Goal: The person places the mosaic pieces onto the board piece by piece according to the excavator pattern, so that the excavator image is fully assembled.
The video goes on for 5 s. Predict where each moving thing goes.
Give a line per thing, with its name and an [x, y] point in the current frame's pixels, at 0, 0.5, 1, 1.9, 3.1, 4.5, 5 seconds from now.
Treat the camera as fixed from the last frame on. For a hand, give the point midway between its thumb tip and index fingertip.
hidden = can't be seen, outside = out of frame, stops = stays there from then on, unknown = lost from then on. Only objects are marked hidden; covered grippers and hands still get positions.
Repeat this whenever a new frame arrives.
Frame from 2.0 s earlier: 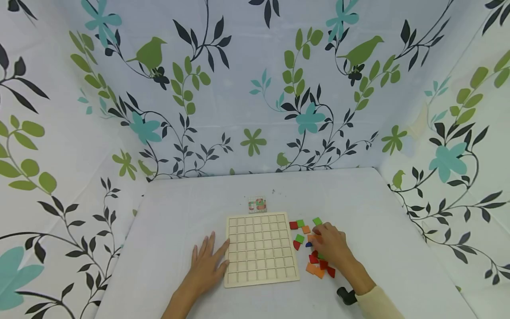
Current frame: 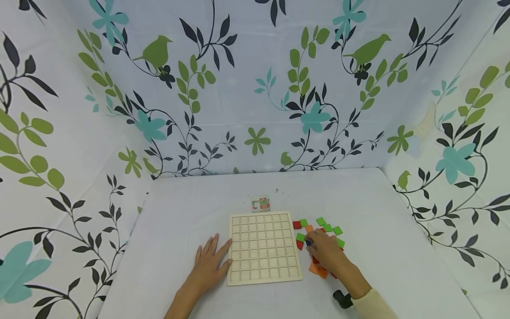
blue semicircle tile: [308, 243] [307, 243] [305, 240] [289, 231] stops
right hand: [301, 244] [299, 246] [296, 244] [282, 233] [282, 232] [304, 227] [303, 227]

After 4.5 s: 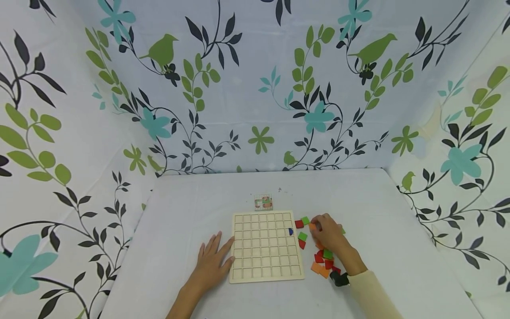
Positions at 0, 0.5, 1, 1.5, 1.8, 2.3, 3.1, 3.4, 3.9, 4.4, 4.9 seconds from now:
orange square tile: [313, 227] [311, 226] [307, 230] [294, 237] [291, 240] stops
right hand: [307, 226] [305, 226] [302, 228] [289, 236] [286, 240] [286, 243] [295, 234] [297, 235] [296, 245] stops

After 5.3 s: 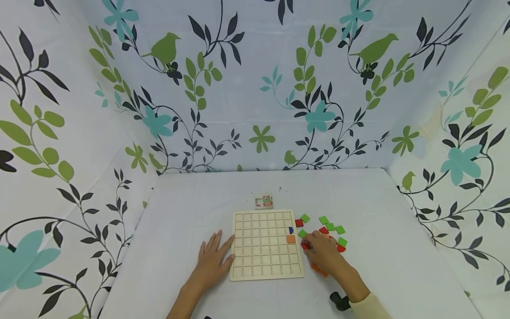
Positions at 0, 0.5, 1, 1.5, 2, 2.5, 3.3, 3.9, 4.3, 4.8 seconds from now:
red quarter-circle tile: [306, 245] [303, 246] [295, 248] stops
red quarter-circle tile: [324, 230] [324, 230] [324, 230] [324, 230] [324, 230] [323, 231] [318, 225] [310, 227] [306, 238] [294, 257]
right hand: [298, 248] [295, 248] [288, 252] [288, 250] [286, 251] [316, 232] [310, 226] [303, 227] [300, 238] [287, 258]

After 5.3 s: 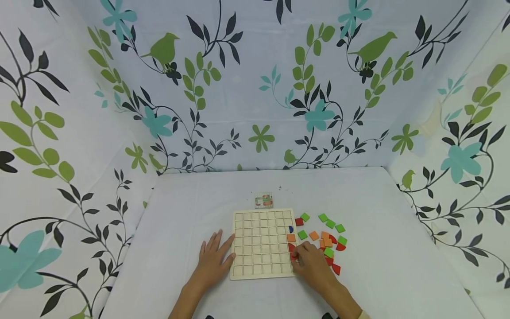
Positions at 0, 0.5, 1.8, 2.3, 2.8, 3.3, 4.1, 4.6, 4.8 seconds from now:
red quarter-circle tile: [333, 238] [333, 238] hidden [333, 236] [329, 236] [327, 231] [320, 224] [312, 213] [296, 215]
right hand: [288, 260] [288, 259] [303, 225] [326, 238] [320, 237] [320, 234] [313, 224] [305, 214] [291, 215]

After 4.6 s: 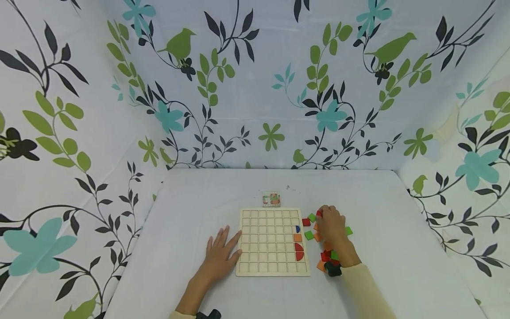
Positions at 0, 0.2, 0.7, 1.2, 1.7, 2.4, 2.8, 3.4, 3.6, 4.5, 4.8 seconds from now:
red quarter-circle tile: [320, 214] [304, 215] [287, 220] stops
green square tile: [312, 217] [312, 217] [312, 217] [312, 217] [312, 216] [313, 213] [313, 212] [305, 211] [305, 214] [289, 228] [288, 229]
right hand: [312, 215] [298, 214] [281, 223] [281, 223] [304, 216] [307, 212] [307, 211] [299, 210] [299, 213] [284, 232] [283, 232]

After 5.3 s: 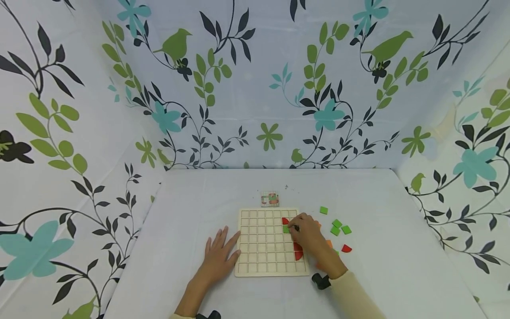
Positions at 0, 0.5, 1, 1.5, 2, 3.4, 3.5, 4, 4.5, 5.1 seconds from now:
green square tile: [324, 210] [325, 209] [319, 208] [313, 212] [304, 223] [287, 236] stops
right hand: [285, 227] [320, 207] [312, 206] [306, 211] [297, 222] [283, 238] [288, 234] [313, 224] [310, 222] [310, 232]

